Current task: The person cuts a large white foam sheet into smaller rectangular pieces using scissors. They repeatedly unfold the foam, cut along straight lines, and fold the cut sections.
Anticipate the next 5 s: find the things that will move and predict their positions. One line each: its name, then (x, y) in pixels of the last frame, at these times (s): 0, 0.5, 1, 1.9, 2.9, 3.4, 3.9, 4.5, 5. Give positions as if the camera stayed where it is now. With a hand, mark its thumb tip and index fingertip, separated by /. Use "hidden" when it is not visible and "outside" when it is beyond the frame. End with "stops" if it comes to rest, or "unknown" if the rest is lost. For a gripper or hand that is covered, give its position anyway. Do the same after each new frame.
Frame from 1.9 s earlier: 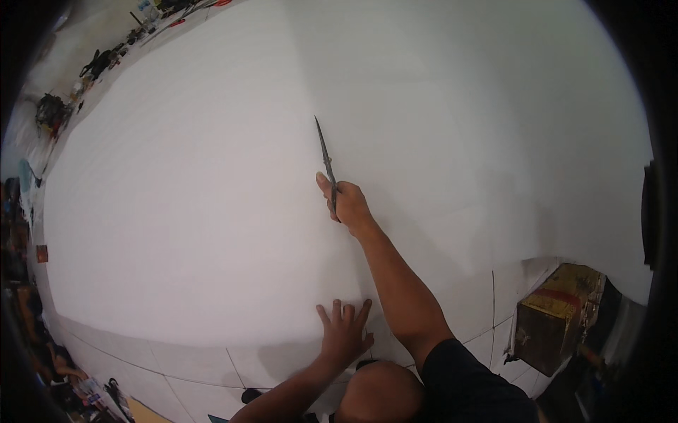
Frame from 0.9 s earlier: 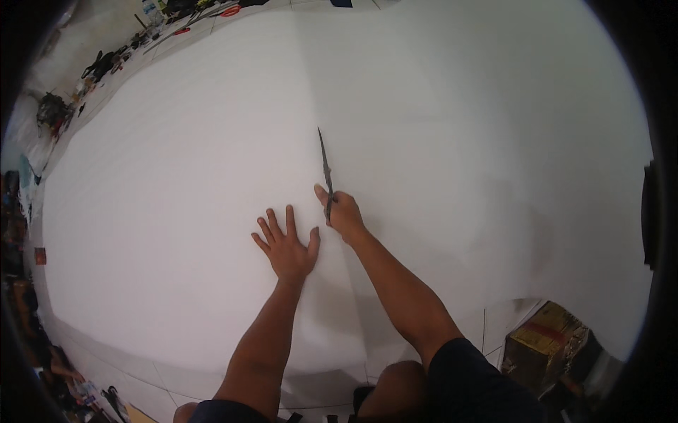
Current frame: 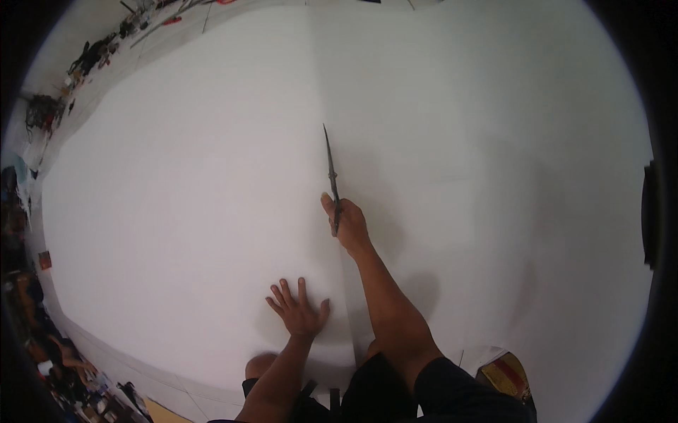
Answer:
black tailor scissors: (333, 178) (330, 120) (300, 45) outside (462, 396) outside outside stops
long white foam sheet on a roll: (445, 190) (445, 190) (445, 190) (445, 190) (445, 190) (445, 190) (484, 205) (551, 188) (592, 203)
left hand: (322, 299)/(297, 278) (292, 147)/(270, 130) (291, 152)/(269, 134) (295, 166)/(271, 143) (273, 229)/(267, 209) (188, 398)/(182, 389) outside outside unknown
right hand: (325, 200)/(336, 223) (325, 196)/(337, 215) (318, 157)/(331, 179) (300, 24)/(311, 44) (421, 382)/(430, 380) (393, 396)/(397, 390) (379, 362)/(382, 351) (523, 363)/(520, 349) unknown

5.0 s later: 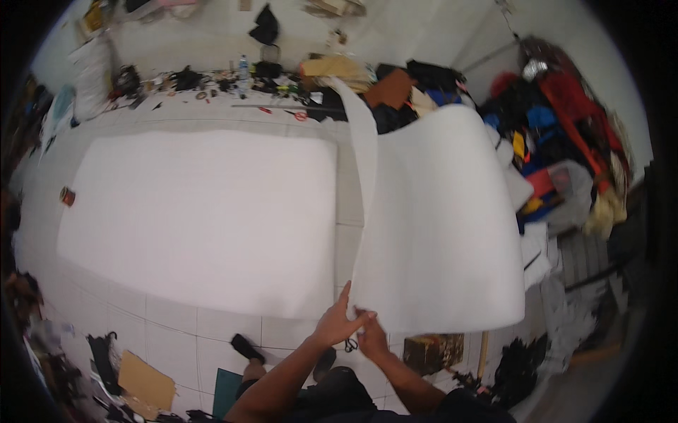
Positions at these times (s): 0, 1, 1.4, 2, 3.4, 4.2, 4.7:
long white foam sheet on a roll: (434, 222) (230, 164) (136, 152) (66, 180) (48, 163) (67, 190) (68, 194)
left hand: (356, 313)/(346, 286) (106, 386)/(112, 392) (109, 385)/(115, 390) (24, 306)/(26, 308) (31, 172)/(33, 173) (70, 159)/(76, 167) (81, 162)/(84, 158)
right hand: (361, 332)/(358, 308) (191, 172)/(202, 173) (124, 163)/(132, 164) (75, 166)/(83, 167) (37, 181)/(39, 180) (49, 226)/(49, 222) (56, 231)/(55, 229)

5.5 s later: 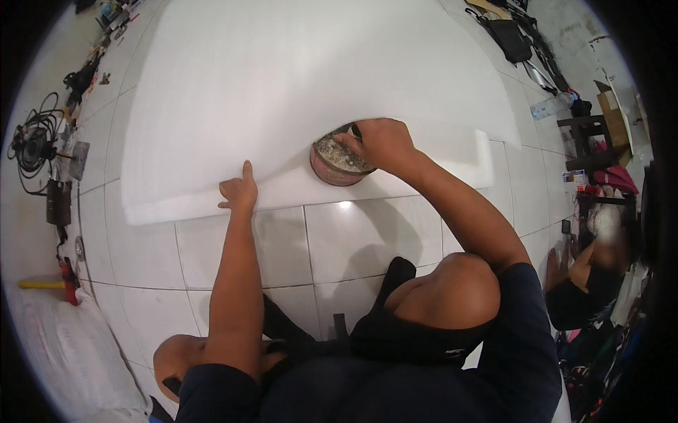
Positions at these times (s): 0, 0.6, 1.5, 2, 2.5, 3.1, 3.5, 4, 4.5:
long white foam sheet on a roll: (307, 74) (305, 97) (321, 91) (345, 86) (349, 100) (327, 112) (317, 109) (311, 108) (252, 24)
rusty round tin can: (341, 157) (370, 227) (364, 232) (365, 234) (365, 234) (365, 234) (365, 234) (365, 234) (367, 242)
left hand: (249, 164)/(232, 180) (253, 160)/(241, 185) (248, 173)/(227, 183) (245, 187)/(230, 194) (237, 204)/(225, 208) (294, 211)/(294, 184) (295, 213)/(295, 188) (292, 213)/(293, 189) (297, 211)/(299, 188)
right hand: (343, 140)/(365, 139) (377, 225)/(389, 213) (380, 228)/(387, 205) (495, 180)/(503, 186) (475, 171)/(491, 174) (482, 168)/(495, 166) (481, 166)/(492, 171) (440, 172)/(452, 156) (369, 246)/(383, 236)

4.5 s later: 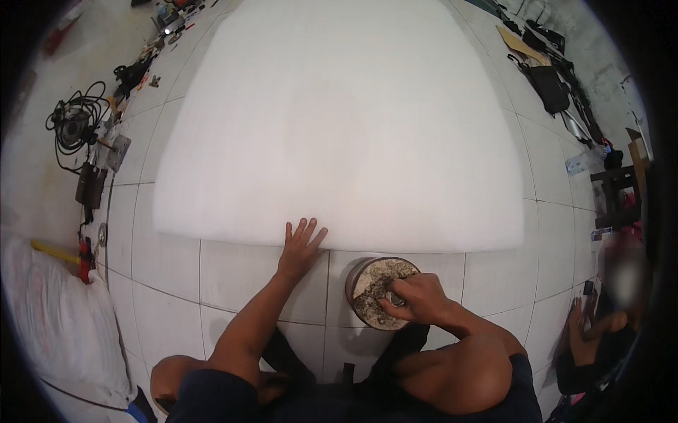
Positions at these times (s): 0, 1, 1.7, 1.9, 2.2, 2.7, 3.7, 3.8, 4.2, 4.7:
rusty round tin can: (383, 293) (381, 189) (372, 188) stops
left hand: (322, 250)/(325, 228) (318, 294)/(308, 272) (351, 309)/(281, 309) (587, 183)/(535, 205) (520, 128)/(477, 139) outside outside outside outside outside
right hand: (385, 297)/(400, 289) (397, 223)/(407, 190) (619, 325)/(612, 321) (646, 233)/(639, 236) (635, 169)/(629, 177) (618, 163)/(618, 173) outside/(533, 4) outside outside outside

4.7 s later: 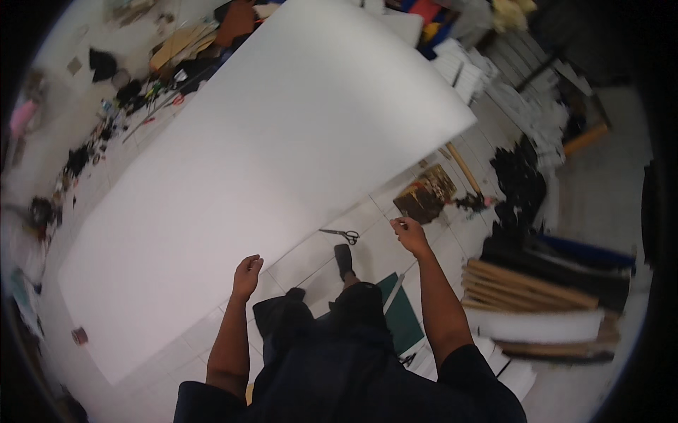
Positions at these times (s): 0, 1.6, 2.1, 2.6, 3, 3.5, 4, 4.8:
long white foam sheet on a roll: (254, 169) (284, 207) (280, 207) (273, 212) (283, 213) (296, 203) stops
left hand: (261, 262)/(258, 260) (258, 258)/(260, 259) (259, 260)/(258, 255) (258, 261)/(260, 260) (259, 260)/(261, 258) (265, 251)/(255, 260) (312, 236)/(302, 222) (313, 234)/(308, 221)
right hand: (391, 222)/(395, 223) (322, 212)/(320, 208) (316, 215)/(313, 211) (326, 219)/(327, 216) (316, 233)/(310, 227) (314, 232)/(310, 228) (356, 235)/(352, 231) (357, 252)/(357, 249)

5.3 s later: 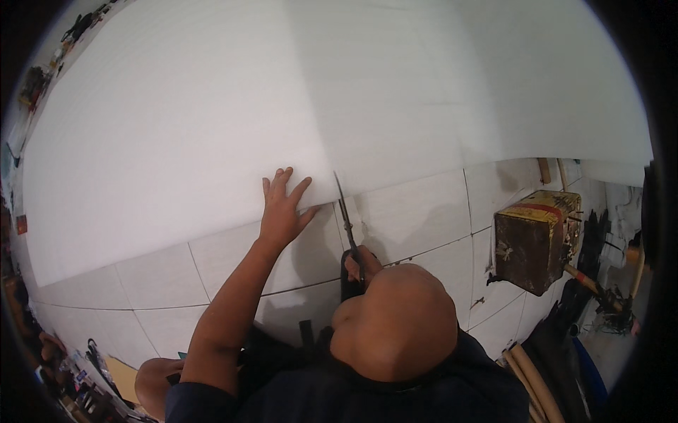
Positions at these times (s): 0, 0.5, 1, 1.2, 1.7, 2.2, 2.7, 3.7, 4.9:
black tailor scissors: (349, 227) (341, 223) (333, 187) (331, 182) (319, 139) (309, 99) (299, 72) (285, 30) (279, 4)
left hand: (312, 209)/(307, 180) (308, 211)/(305, 195) (304, 210)/(305, 204) (307, 211)/(307, 204) (309, 213)/(306, 202) (310, 216)/(306, 203) (306, 218)/(305, 206) (257, 79)/(233, 67) (263, 92)/(238, 80)
right hand: (345, 263)/(349, 264) (337, 254)/(345, 261) (326, 216)/(335, 228) (325, 206)/(335, 217) (313, 155)/(327, 174) (302, 109)/(314, 135) (291, 73)/(304, 100) (275, 31)/(287, 52) (271, 12)/(283, 27)

